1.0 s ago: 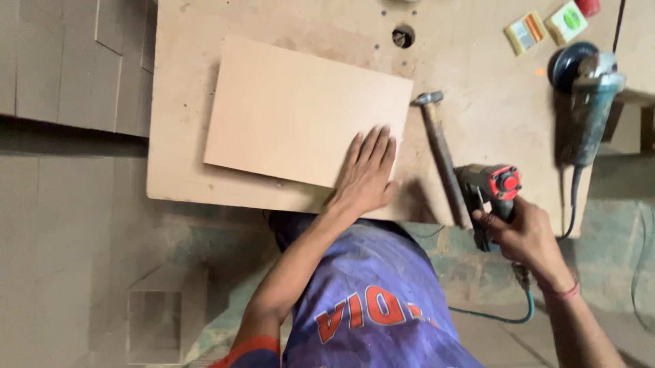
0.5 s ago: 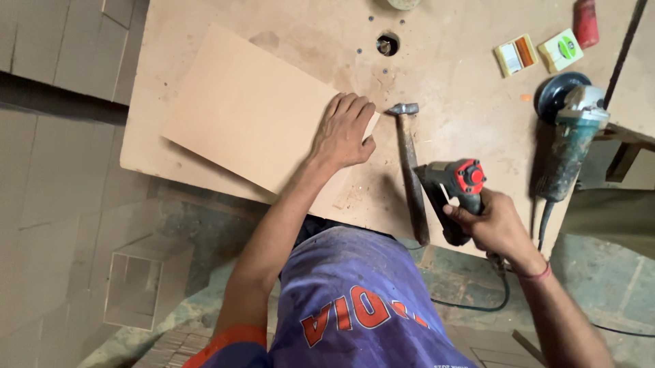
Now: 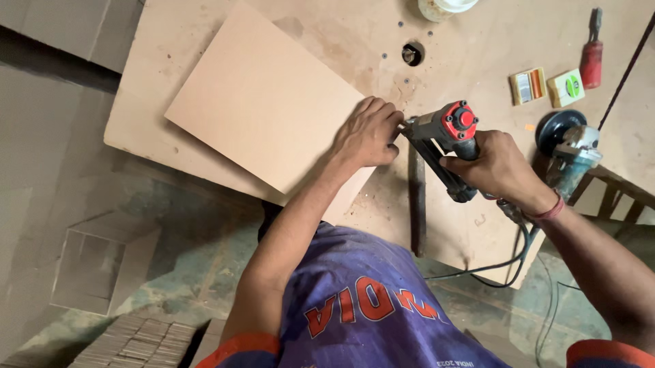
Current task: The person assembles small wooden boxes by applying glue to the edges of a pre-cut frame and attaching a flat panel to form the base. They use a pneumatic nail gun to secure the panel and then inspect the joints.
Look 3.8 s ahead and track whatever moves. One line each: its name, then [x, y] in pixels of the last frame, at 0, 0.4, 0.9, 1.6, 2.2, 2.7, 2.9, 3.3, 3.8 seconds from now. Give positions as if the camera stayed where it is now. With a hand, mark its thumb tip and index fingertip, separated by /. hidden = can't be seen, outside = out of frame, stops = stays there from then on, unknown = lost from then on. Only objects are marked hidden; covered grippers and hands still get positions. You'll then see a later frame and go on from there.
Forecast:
red and black pneumatic nail gun: [450, 141] [445, 139] [444, 139] [438, 155] [423, 174] [405, 198] [402, 208] [382, 228] [430, 228]
left hand: [390, 145]/[398, 123] [387, 143]/[397, 122] [386, 142]/[397, 124] [359, 174]/[368, 139] [351, 199]/[351, 167] [337, 223]/[333, 192] [334, 226]/[333, 194] [314, 220]/[319, 191] [346, 226]/[342, 189]
right hand: [448, 163]/[468, 168] [446, 162]/[467, 166] [445, 162]/[469, 164] [440, 178]/[461, 181] [425, 195]/[449, 199] [406, 220]/[426, 222] [401, 231]/[418, 232] [384, 251]/[402, 254] [420, 246]/[435, 250]

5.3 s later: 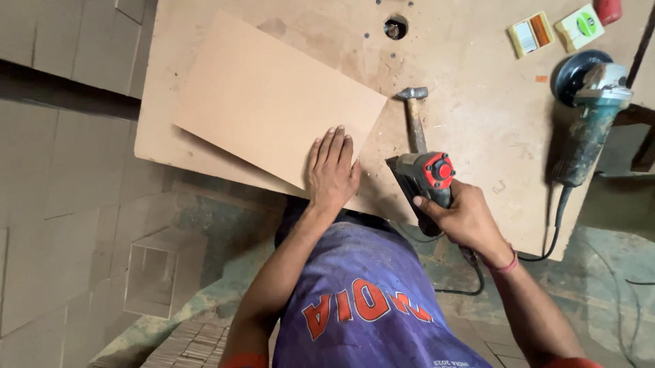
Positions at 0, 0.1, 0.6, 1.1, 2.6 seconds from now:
wooden box with flat panel: [278, 110] [278, 106] [280, 114] [282, 97] [276, 94]
red and black pneumatic nail gun: [428, 184] [427, 176] [362, 224] [363, 182] [370, 50]
left hand: [356, 161]/[348, 136] [354, 158]/[346, 131] [246, 33]/[244, 19] [246, 61]/[249, 46] [321, 52]/[338, 42]
right hand: [417, 199]/[429, 199] [416, 192]/[424, 195] [347, 237]/[361, 230] [342, 186]/[349, 200] [351, 56]/[355, 82]

